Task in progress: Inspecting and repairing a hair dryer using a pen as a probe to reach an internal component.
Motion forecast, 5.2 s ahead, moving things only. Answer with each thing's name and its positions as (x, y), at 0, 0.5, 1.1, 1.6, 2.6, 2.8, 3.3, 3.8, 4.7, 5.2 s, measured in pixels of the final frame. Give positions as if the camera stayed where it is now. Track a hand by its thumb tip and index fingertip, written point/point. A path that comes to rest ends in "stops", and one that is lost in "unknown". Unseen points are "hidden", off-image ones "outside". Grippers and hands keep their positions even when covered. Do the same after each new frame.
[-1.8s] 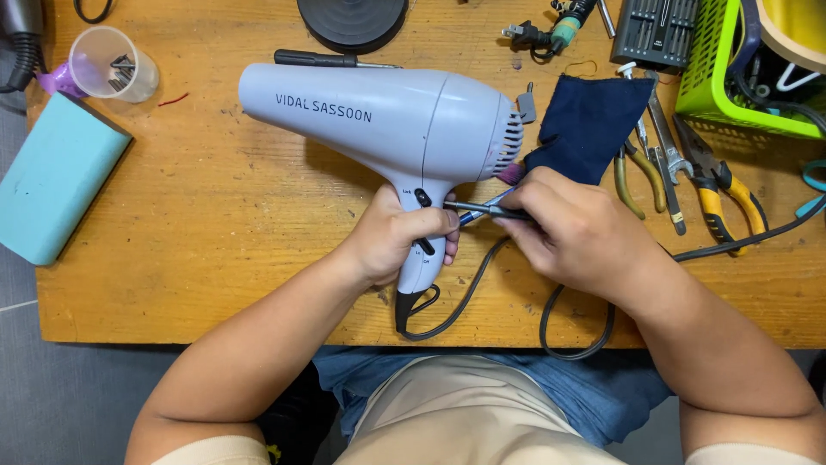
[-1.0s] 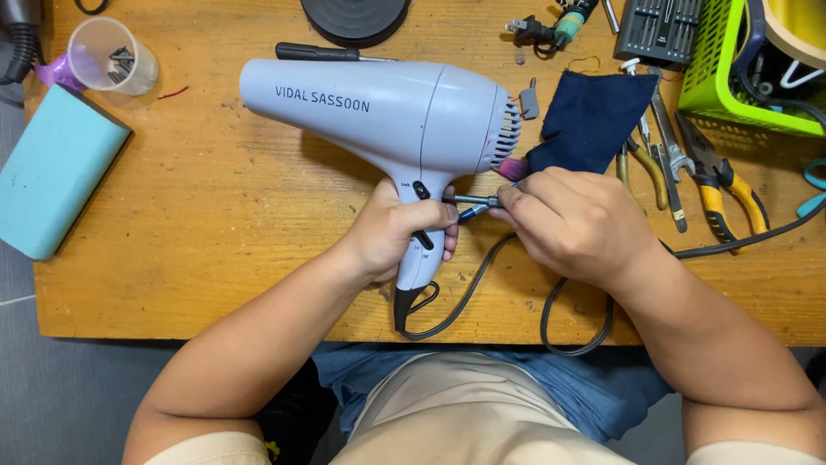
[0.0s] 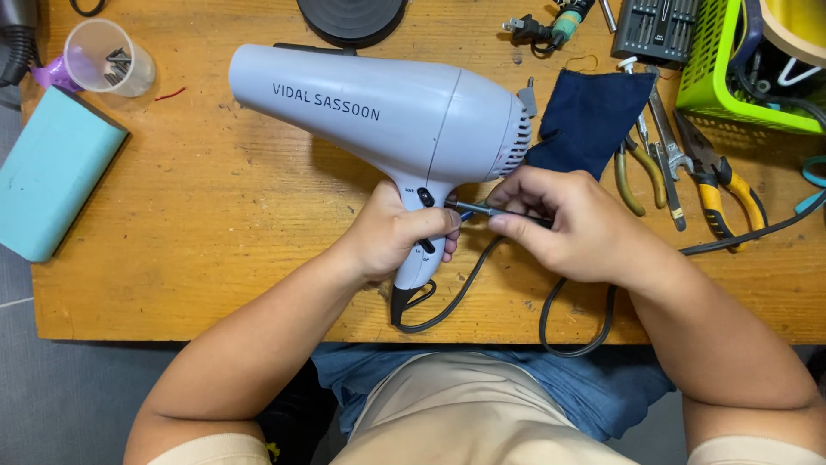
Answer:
lavender Vidal Sassoon hair dryer: (404, 124) (405, 126) (408, 136) (402, 128) (397, 130) (393, 125) (396, 128) (403, 138) (401, 149) (391, 125)
dark gray pen-style screwdriver: (497, 213) (485, 216) (486, 220) (486, 212) (490, 215) (477, 205) (487, 212) (484, 224) (482, 232) (478, 204)
left hand: (459, 222)/(458, 222) (458, 226)/(457, 229) (462, 236)/(462, 238) (462, 226)/(460, 229) (457, 231)/(457, 235) (455, 221)/(454, 219) (457, 226)/(456, 227) (460, 235)/(460, 236) (457, 245)/(456, 254) (451, 221)/(450, 215)
right hand: (494, 217)/(495, 214) (496, 222)/(496, 217) (494, 226)/(495, 222) (491, 222)/(493, 218) (487, 223)/(494, 215) (487, 212)/(497, 199) (483, 223)/(485, 205) (490, 234)/(493, 230) (487, 238)/(484, 236) (498, 208)/(495, 201)

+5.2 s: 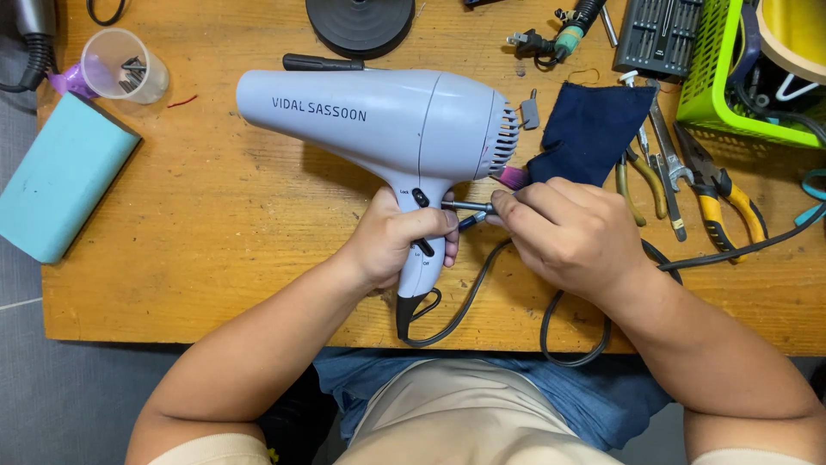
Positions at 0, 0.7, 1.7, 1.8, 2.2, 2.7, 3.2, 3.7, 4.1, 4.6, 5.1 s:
lavender Vidal Sassoon hair dryer: (398, 128) (399, 140) (400, 155) (400, 153) (404, 152) (398, 133) (385, 114) (374, 110) (390, 108) (389, 106) (377, 108)
dark gray pen-style screwdriver: (483, 207) (486, 223) (484, 233) (485, 232) (485, 232) (480, 215) (503, 194) (532, 118) (525, 120) (535, 133) (593, 123)
makeup brush with pink bristles: (503, 174) (503, 174) (503, 174) (503, 174) (503, 174) (503, 174) (503, 174) (503, 174) (503, 174) (487, 160) (477, 155)
left hand: (455, 223)/(455, 217) (458, 240)/(459, 251) (460, 253)/(458, 271) (460, 255)/(458, 272) (456, 249)/(449, 272) (454, 233)/(455, 242) (446, 217)/(446, 216) (438, 209)/(437, 202) (447, 191)/(449, 181) (448, 187)/(450, 176) (446, 181)/(451, 191)
right hand: (503, 210)/(499, 204) (492, 226)/(494, 225) (491, 236)/(495, 243) (491, 236)/(496, 243) (492, 235)/(495, 241) (493, 220)/(491, 214) (516, 207)/(524, 196) (534, 123)/(516, 97) (536, 117)/(527, 100) (544, 133)/(534, 115) (547, 142)/(570, 119)

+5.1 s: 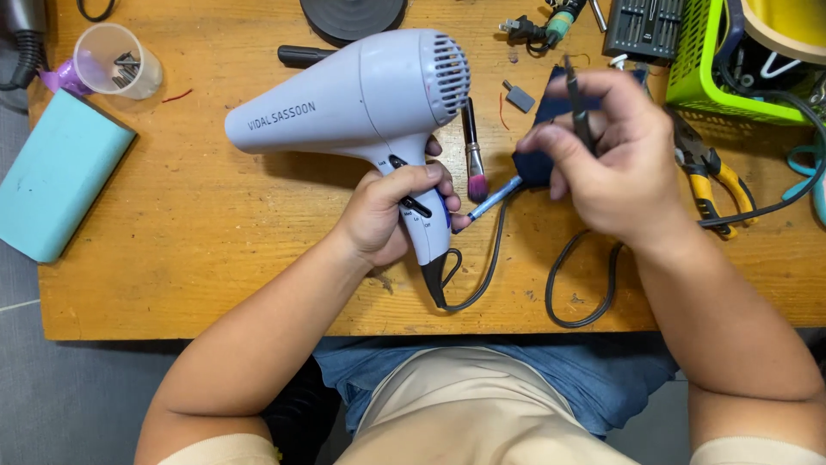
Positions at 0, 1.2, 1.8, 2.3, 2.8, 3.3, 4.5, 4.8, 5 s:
lavender Vidal Sassoon hair dryer: (368, 103) (364, 105) (355, 103) (342, 102) (341, 97) (340, 98) (354, 84) (360, 81) (362, 85)
dark gray pen-style screwdriver: (580, 114) (489, 220) (487, 232) (484, 247) (495, 194) (485, 206) (486, 218) stops
left hand: (437, 175)/(443, 185) (402, 181)/(429, 174) (405, 188)/(423, 166) (406, 191)/(415, 162) (405, 182)/(433, 170) (405, 179)/(433, 168) (416, 176)/(408, 154) (442, 177)/(419, 171) (440, 186)/(429, 183)
right hand: (536, 134)/(557, 110) (454, 233)/(458, 225) (456, 231)/(452, 223) (461, 247)/(447, 207) (519, 197)/(508, 187) (512, 195)/(500, 192) (507, 217)/(511, 210) (500, 224)/(503, 211) (495, 229)/(516, 222)

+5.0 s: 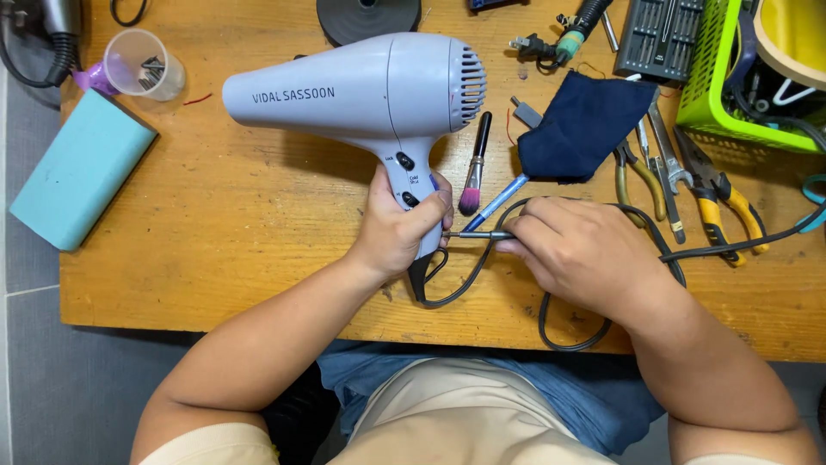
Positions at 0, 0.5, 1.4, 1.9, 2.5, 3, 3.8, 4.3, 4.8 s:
lavender Vidal Sassoon hair dryer: (376, 96) (377, 100) (375, 99) (379, 101) (375, 92) (377, 94) (386, 105) (386, 104) (392, 110)
left hand: (449, 195)/(438, 192) (449, 202)/(431, 179) (449, 202)/(431, 181) (451, 201)/(432, 178) (450, 203)/(432, 180) (449, 200)/(429, 178) (453, 203)/(433, 181) stops
right hand: (502, 240)/(522, 233) (501, 245)/(512, 238) (497, 249)/(510, 238) (501, 242)/(513, 235) (499, 240)/(511, 235) (499, 245)/(507, 231) (498, 245)/(512, 233) (497, 252)/(512, 246) (499, 255)/(510, 251)

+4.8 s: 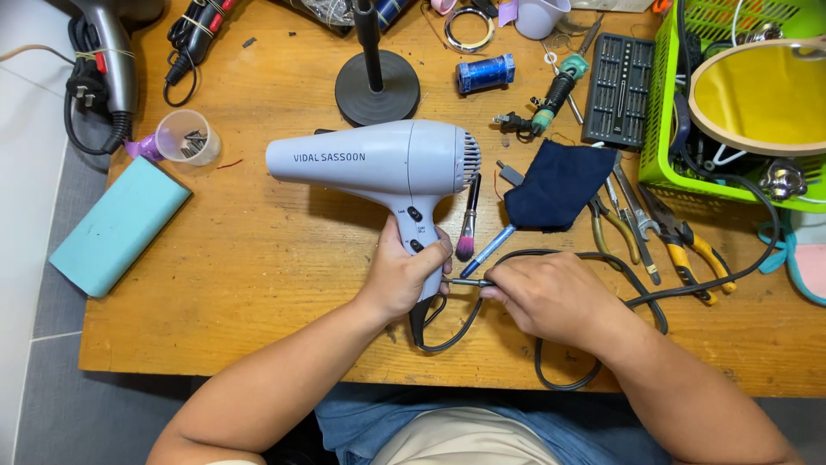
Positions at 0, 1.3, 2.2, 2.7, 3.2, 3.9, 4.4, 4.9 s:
lavender Vidal Sassoon hair dryer: (392, 164) (398, 162) (404, 164) (390, 158) (405, 164) (406, 164) (377, 149) (377, 148)
dark gray pen-style screwdriver: (479, 282) (486, 287) (480, 282) (477, 276) (482, 284) (498, 293) (507, 269) (501, 266)
left hand: (450, 246)/(433, 224) (450, 247)/(434, 224) (452, 253)/(438, 228) (448, 243)/(432, 222) (453, 254)/(439, 230) (453, 257)/(439, 231) (435, 232)/(422, 213) (433, 229)/(419, 212)
right hand: (488, 288)/(498, 284) (484, 296)/(491, 285) (488, 290)/(499, 286) (480, 281)/(484, 265) (490, 290)/(488, 285) (492, 306)/(481, 280) (522, 279)/(515, 263) (514, 267)/(512, 257)

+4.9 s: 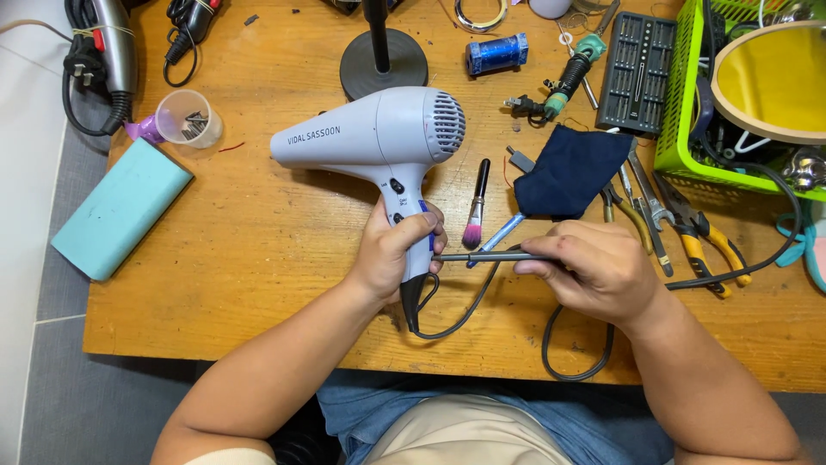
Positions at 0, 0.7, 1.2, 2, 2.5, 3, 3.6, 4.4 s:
lavender Vidal Sassoon hair dryer: (381, 134) (369, 138) (378, 140) (370, 160) (379, 144) (378, 142) (367, 156) (381, 146)
left hand: (436, 217)/(423, 200) (439, 228)/(428, 214) (442, 228)/(427, 209) (451, 236)/(447, 231) (447, 226)/(430, 212) (441, 223)/(424, 206) (447, 235)/(446, 232) (445, 237)/(431, 217)
right hand: (518, 258)/(517, 247) (516, 259)/(514, 245) (513, 259)/(516, 250) (518, 243)/(518, 250) (519, 250)/(524, 248) (512, 249)/(512, 240) (517, 248)/(513, 255) (504, 265)/(502, 257)

